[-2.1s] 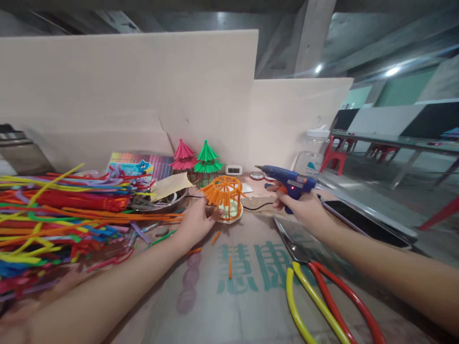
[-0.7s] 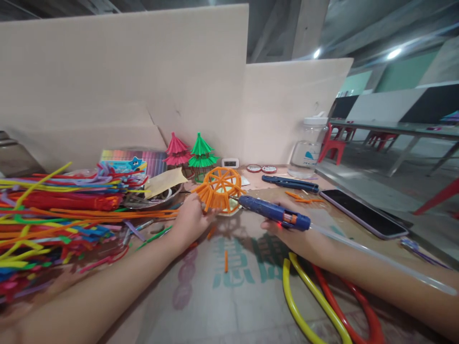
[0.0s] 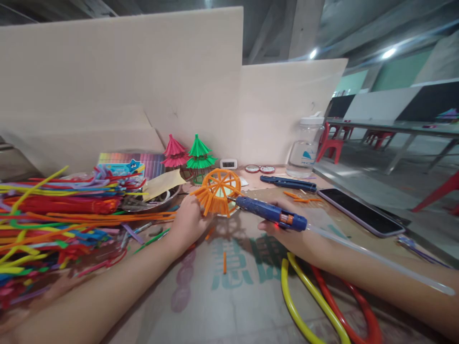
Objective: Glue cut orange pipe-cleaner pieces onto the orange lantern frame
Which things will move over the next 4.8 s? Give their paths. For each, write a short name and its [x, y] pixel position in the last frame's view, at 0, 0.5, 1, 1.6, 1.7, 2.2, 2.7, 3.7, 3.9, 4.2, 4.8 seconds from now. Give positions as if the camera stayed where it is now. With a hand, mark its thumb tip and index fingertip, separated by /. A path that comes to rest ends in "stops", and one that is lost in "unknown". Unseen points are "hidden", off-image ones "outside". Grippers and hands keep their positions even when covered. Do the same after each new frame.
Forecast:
blue hot glue gun: [273, 213] [271, 214] [269, 213] [269, 213] [269, 214] [269, 213] [270, 212] [269, 213] [267, 213] [272, 205] [246, 172]
left hand: [215, 209]/[218, 207] [214, 209]/[216, 206] [215, 208]/[216, 205] [215, 207]/[214, 203] [215, 207]/[215, 204] [215, 207]/[215, 204] [214, 209]/[216, 206] [215, 208]/[216, 205] [216, 207]/[215, 200] [215, 203]/[211, 196] [214, 202]/[207, 198]
right hand: [258, 222]/[261, 215] [257, 224]/[259, 214] [257, 223]/[258, 215] [256, 224]/[257, 213] [255, 225]/[257, 211] [256, 224]/[257, 211] [256, 223]/[258, 211] [254, 224]/[257, 213] [254, 225]/[256, 214] [260, 213]/[261, 206] [244, 179]/[249, 180]

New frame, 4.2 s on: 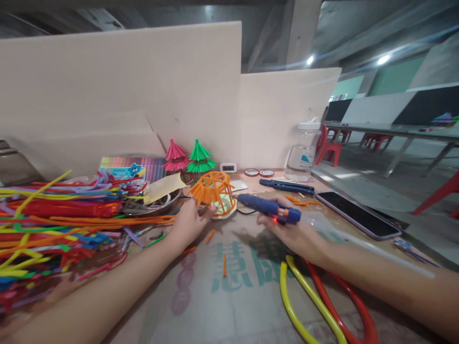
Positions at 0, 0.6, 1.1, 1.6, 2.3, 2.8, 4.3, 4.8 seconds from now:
orange pipe-cleaner lantern frame: [214, 194] [213, 194] [205, 187] [200, 178] [219, 195] [221, 196] [221, 199] [217, 198]
blue hot glue gun: [270, 208] [246, 176] stops
short orange pipe-cleaner piece: [224, 265] [224, 265] [224, 265] [224, 249] [239, 200] [237, 200] [237, 198] hidden
left hand: [216, 206]/[211, 200] [214, 206]/[208, 202] [208, 198]/[203, 197] [203, 191]/[197, 193] [216, 209]/[211, 202] [218, 212]/[213, 206] [218, 213]/[211, 211] [219, 212]/[208, 212]
right hand: [259, 216]/[260, 210] [244, 183]/[249, 183] [259, 203]/[256, 204] [230, 245]/[229, 250] [239, 201]/[238, 208] [237, 209]/[240, 223] [235, 208]/[240, 229] [251, 190]/[252, 206]

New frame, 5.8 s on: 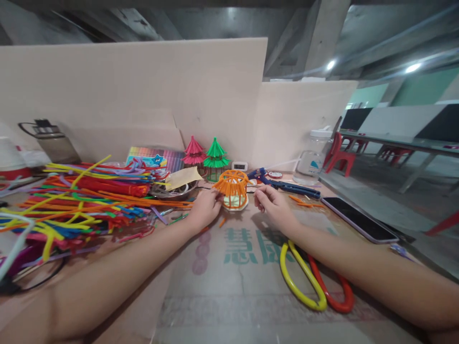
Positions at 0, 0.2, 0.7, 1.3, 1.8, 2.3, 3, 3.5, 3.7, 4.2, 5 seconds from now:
orange pipe-cleaner lantern frame: [233, 189] [238, 191] [240, 192] [236, 192] [237, 193] [220, 180] [230, 191] [233, 193] [231, 192] [230, 190] [228, 187]
blue hot glue gun: [258, 175] [258, 175] [258, 175] [258, 175] [258, 175] [258, 175] [258, 175] [257, 174] [263, 172] [283, 186] [280, 191]
left hand: [221, 199]/[222, 201] [225, 200]/[226, 194] [233, 207]/[230, 199] [233, 205]/[232, 193] [235, 205]/[233, 193] [221, 188]/[214, 184] [225, 199]/[222, 195] [229, 204]/[224, 196] [230, 204]/[223, 197] [226, 202]/[223, 195] [226, 198]/[222, 192]
right hand: [256, 191]/[256, 199] [255, 192]/[254, 199] [250, 202]/[250, 205] [248, 200]/[247, 183] [249, 198]/[246, 189] [234, 223]/[225, 219] [267, 176]/[272, 177] [255, 182]/[258, 184] [260, 180]/[262, 182] [274, 192]/[272, 200] [269, 198]/[275, 195]

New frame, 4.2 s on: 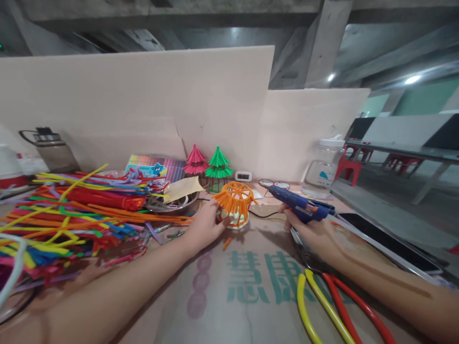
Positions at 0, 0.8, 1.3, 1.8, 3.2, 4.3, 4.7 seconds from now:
blue hot glue gun: [300, 204] [301, 211] [299, 219] [296, 218] [296, 219] stops
right hand: [286, 209]/[284, 217] [282, 216]/[288, 213] [277, 225]/[282, 215] stops

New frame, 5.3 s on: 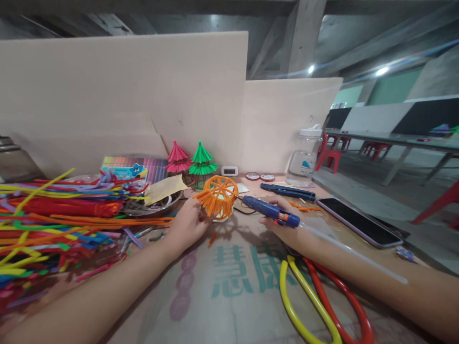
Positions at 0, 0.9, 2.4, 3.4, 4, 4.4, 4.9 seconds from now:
orange pipe-cleaner lantern frame: [218, 198] [217, 197] [219, 199] hidden [208, 191] stops
blue hot glue gun: [271, 212] [269, 211] [272, 209] [269, 210] [252, 178] [245, 180] [247, 180]
right hand: [259, 218]/[262, 207] [258, 217]/[261, 208] [260, 216]/[263, 207] [258, 217]/[260, 206] [248, 184]/[252, 187] [246, 186]/[248, 183] [222, 234]/[214, 234]

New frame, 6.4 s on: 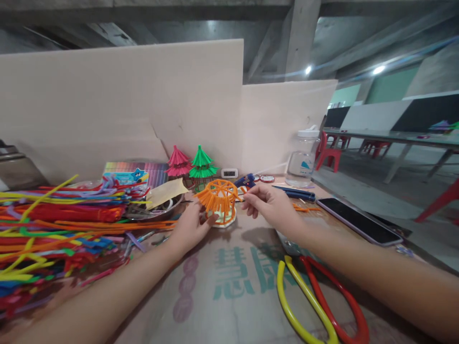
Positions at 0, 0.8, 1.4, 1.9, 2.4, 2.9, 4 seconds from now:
right hand: [243, 195]/[245, 201] [243, 207]/[248, 215] [244, 195]/[244, 208] [238, 211]/[243, 206] [242, 210]/[236, 205] stops

